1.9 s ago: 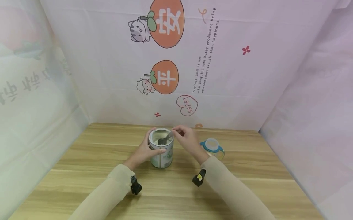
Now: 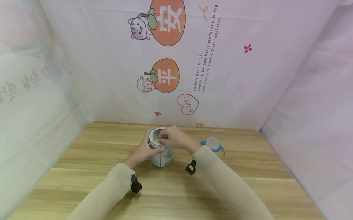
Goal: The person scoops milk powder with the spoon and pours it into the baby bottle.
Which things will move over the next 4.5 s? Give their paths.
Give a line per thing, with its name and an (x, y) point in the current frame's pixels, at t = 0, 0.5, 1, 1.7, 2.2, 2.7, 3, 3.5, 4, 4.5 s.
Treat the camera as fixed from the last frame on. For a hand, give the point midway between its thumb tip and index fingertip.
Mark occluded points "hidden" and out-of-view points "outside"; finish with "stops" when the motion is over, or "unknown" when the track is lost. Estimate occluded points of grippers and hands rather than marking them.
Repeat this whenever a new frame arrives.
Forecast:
metal measuring spoon: (159, 141) (161, 140) (161, 139) (163, 137) (166, 136) (167, 135) (167, 136) (167, 135) (169, 134) (170, 131)
right hand: (163, 142) (163, 139) (164, 135) (169, 130) (176, 129) (177, 128) (177, 127) (177, 127) (179, 126) (182, 125)

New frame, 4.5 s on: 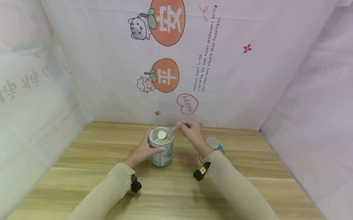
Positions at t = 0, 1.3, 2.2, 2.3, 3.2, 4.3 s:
metal measuring spoon: (170, 131) (182, 129) (199, 129) (201, 130) (218, 135) (221, 137)
right hand: (181, 125) (194, 123) (211, 124) (213, 124) (231, 129) (232, 133)

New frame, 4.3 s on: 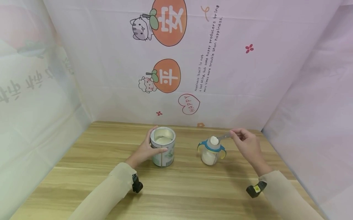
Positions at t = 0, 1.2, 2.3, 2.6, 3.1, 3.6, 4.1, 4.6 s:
metal measuring spoon: (222, 137) (219, 142) (221, 140) (223, 138) (222, 136) (221, 133) (212, 132) (203, 129)
right hand: (234, 133) (223, 144) (229, 139) (234, 135) (235, 131) (235, 129) (226, 127) (217, 124)

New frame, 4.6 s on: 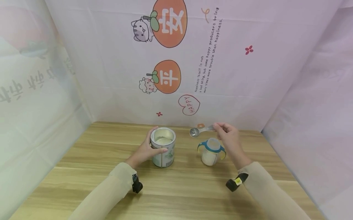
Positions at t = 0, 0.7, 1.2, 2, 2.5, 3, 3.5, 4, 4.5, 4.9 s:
metal measuring spoon: (203, 130) (186, 129) (177, 130) (169, 136) (167, 137) (163, 138) (162, 138) (159, 139) (160, 138) (164, 137)
right hand: (217, 125) (200, 123) (189, 124) (176, 129) (173, 131) (167, 131) (166, 130) (161, 135) (164, 132) (171, 130)

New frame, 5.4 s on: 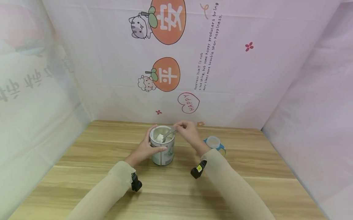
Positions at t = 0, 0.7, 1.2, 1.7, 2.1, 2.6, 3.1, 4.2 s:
metal measuring spoon: (167, 135) (169, 131) (169, 133) (169, 134) (169, 132) (171, 129) (179, 126) (208, 127)
right hand: (177, 127) (181, 125) (181, 126) (181, 126) (181, 125) (184, 122) (191, 119) (222, 120)

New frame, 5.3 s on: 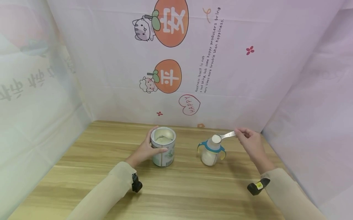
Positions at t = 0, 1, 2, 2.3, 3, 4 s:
metal measuring spoon: (225, 136) (222, 139) (220, 141) (220, 141) (220, 141) (221, 138)
right hand: (239, 130) (233, 135) (227, 142) (227, 142) (227, 141) (232, 135)

